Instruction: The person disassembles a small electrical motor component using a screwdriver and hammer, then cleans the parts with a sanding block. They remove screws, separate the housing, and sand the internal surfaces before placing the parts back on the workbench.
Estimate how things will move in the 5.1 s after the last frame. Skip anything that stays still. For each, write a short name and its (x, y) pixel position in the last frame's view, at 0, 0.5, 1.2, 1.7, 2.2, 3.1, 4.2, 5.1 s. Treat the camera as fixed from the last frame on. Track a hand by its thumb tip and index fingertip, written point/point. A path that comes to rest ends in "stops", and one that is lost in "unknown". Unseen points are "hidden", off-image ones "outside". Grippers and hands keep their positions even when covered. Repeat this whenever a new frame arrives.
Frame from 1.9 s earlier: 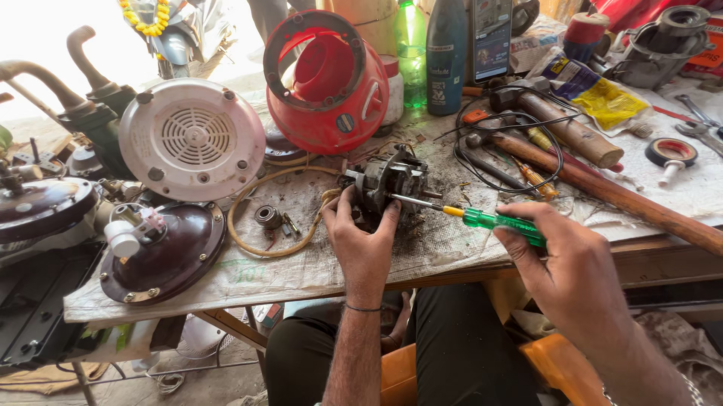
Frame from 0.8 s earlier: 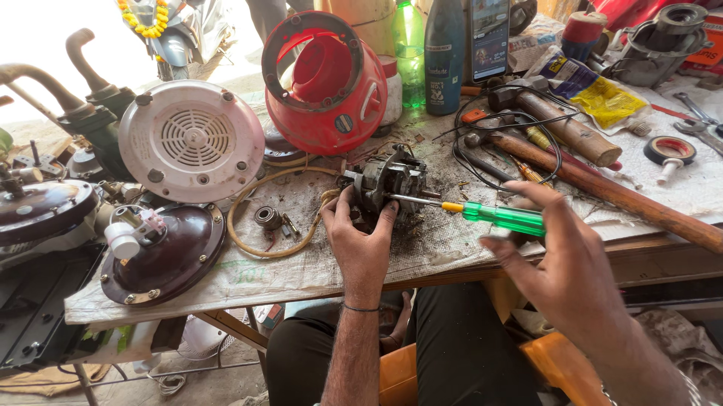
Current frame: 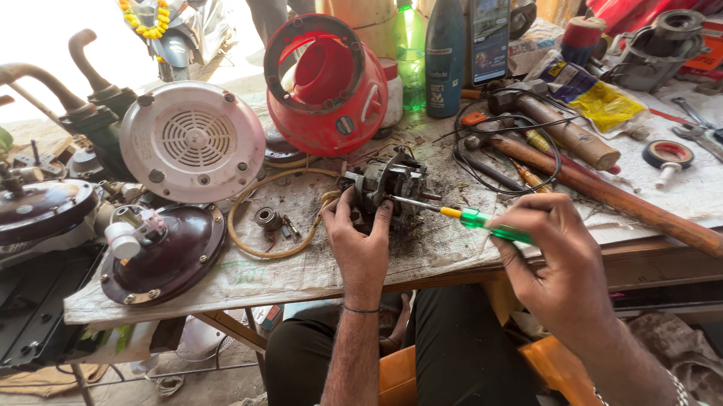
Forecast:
right hand: (494, 243)/(499, 225) (498, 237)/(505, 216) (498, 245)/(513, 212) (499, 244)/(499, 235) (511, 242)/(515, 215) (507, 240)/(508, 215) (494, 249)/(509, 208) (492, 245)/(519, 198)

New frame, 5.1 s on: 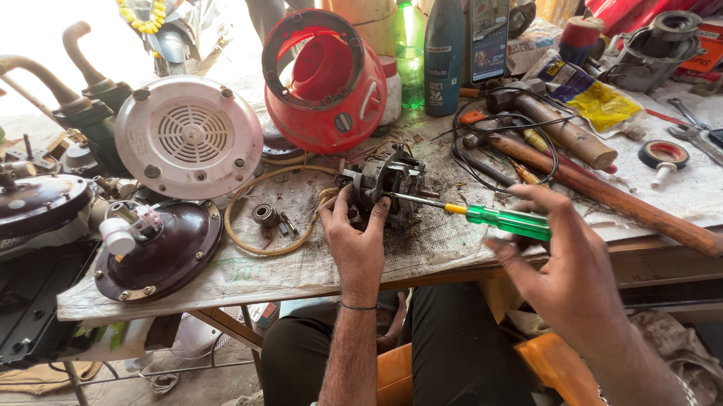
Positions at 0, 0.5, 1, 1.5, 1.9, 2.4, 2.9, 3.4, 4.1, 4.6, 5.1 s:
green-handled screwdriver: (473, 213) (473, 214) (475, 215) (437, 228) (397, 214) (418, 200) (465, 185) (301, 204) (404, 105) (459, 161) (455, 176)
long metal screw: hidden hidden hidden hidden hidden (397, 193) (420, 190) (363, 205) (291, 223) stops
left hand: (386, 199)/(355, 187) (386, 199)/(354, 187) (386, 198)/(355, 187) (383, 209)/(355, 184) (388, 208)/(358, 185) (387, 210)/(358, 185) (392, 208)/(360, 184) (397, 215)/(371, 193) (395, 211)/(360, 190) stops
right hand: (489, 243)/(517, 197) (493, 242)/(493, 228) (498, 237)/(516, 207) (427, 227)/(423, 200) (408, 209)/(405, 192) (412, 208)/(413, 186) (440, 198)/(451, 190) (324, 205)/(320, 204) (399, 128)/(402, 109) (463, 190)/(449, 174) (491, 193)/(488, 177)

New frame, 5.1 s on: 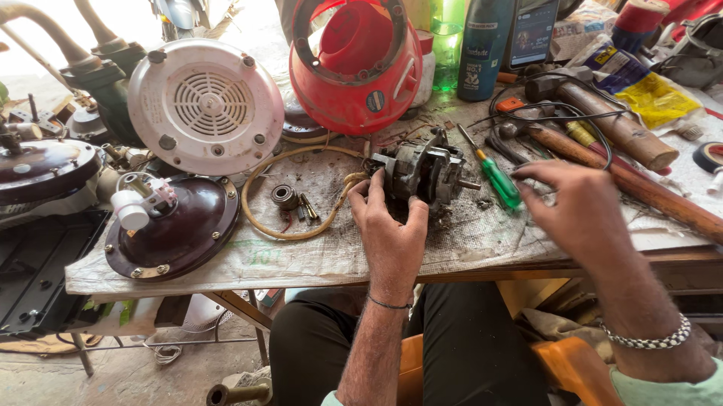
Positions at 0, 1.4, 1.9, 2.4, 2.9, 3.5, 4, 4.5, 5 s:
long-handled ball-peen hammer: (624, 178) (596, 164) (616, 154) (641, 145) (692, 96) (674, 28) (682, 10) (671, 97) (638, 124)
coiled black cable: (551, 130) (551, 130) (551, 130) (543, 136) (555, 77) (564, 40) (606, 60) (597, 91) (550, 88)
left hand: (414, 199)/(380, 173) (412, 201)/(381, 172) (407, 206)/(380, 165) (399, 215)/(401, 160) stops
right hand: (519, 187)/(517, 170) (577, 162)/(570, 136) (576, 164)/(581, 124) (660, 144)/(608, 132) (614, 104)/(585, 96) (629, 30)/outside (600, 38)/(642, 17) (620, 62)/(618, 56) (547, 124)/(569, 95)

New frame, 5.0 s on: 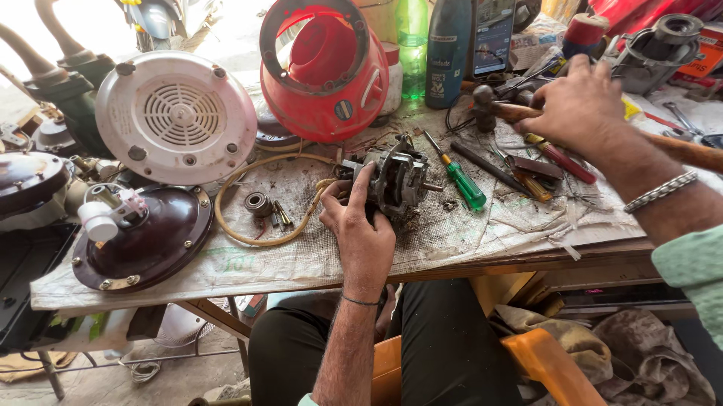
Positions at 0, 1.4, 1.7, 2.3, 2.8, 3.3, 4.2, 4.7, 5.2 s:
long-handled ball-peen hammer: (587, 129) (621, 18) (563, 104) (547, 219) (534, 238) (536, 256) (572, 206) (582, 175) (582, 175)
motor stator with wires: (369, 177) (369, 177) (372, 176) (388, 178) (385, 171) (382, 172) (378, 182) stops
metal motor housing with rotor: (404, 180) (401, 181) (399, 182) (414, 169) (415, 163) (414, 162) (413, 173) (415, 179) (419, 182)
coiled black cable: (508, 96) (543, 103) stops
left hand: (374, 220)/(373, 168) (365, 226)/(371, 162) (369, 214)/(375, 147) (402, 209)/(377, 149) (409, 193)/(377, 147) (411, 193)/(377, 143) (400, 203)/(375, 151) (394, 213)/(380, 157) (400, 209)/(375, 161)
right hand: (511, 130)/(530, 102) (621, 21)/outside (532, 121)/(544, 82) (486, 213)/(486, 171) (476, 244)/(447, 209) (486, 262)/(450, 226) (517, 208)/(501, 175) (449, 201)/(441, 135) (439, 206)/(427, 156)

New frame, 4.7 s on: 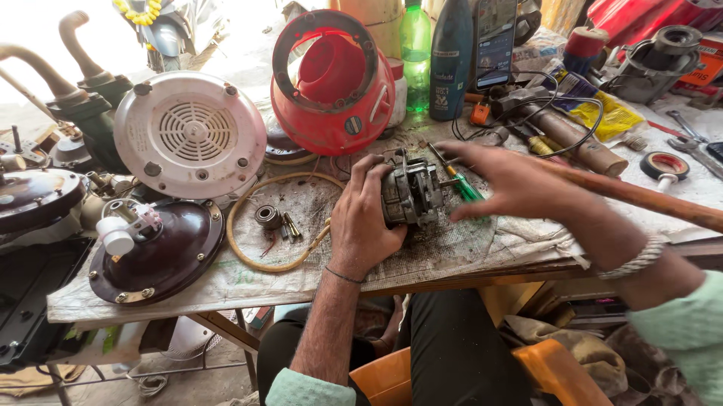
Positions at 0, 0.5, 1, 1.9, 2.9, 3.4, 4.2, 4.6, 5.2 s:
metal motor housing with rotor: (421, 189) (425, 192) (469, 183) (481, 213) (490, 206) (412, 207) (441, 223) (444, 221) (455, 186)
left hand: (401, 224)/(386, 169) (406, 220)/(381, 172) (401, 219)/(380, 173) (412, 213)/(377, 166) (473, 257)/(431, 203) (450, 245)/(405, 190) (455, 256)/(413, 184) (452, 247)/(423, 184) (423, 235)/(399, 178)
right hand: (455, 210)/(446, 146) (445, 216)/(433, 167) (488, 208)/(484, 164) (492, 245)/(503, 198) (479, 243)/(511, 198) (468, 233)/(467, 194) (448, 236)/(469, 172) (462, 241)/(465, 180) (475, 218)/(485, 180)

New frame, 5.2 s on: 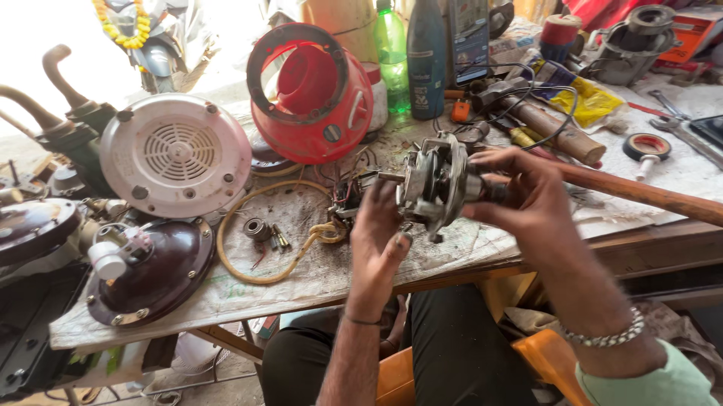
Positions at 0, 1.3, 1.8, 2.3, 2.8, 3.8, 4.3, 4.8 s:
metal motor housing with rotor: (441, 184) (418, 226) (414, 225) (414, 225) (420, 224) stops
left hand: (412, 235)/(386, 180) (435, 275)/(397, 190) (428, 267)/(392, 190) (431, 264)/(392, 189) (452, 282)/(401, 183) (384, 216)/(380, 209) (385, 221)/(384, 207) (358, 196)/(365, 205)
right hand: (462, 214)/(470, 176) (440, 250)/(440, 212) (438, 244)/(434, 209) (440, 249)/(434, 210) (454, 237)/(438, 208) (448, 245)/(442, 203) stops

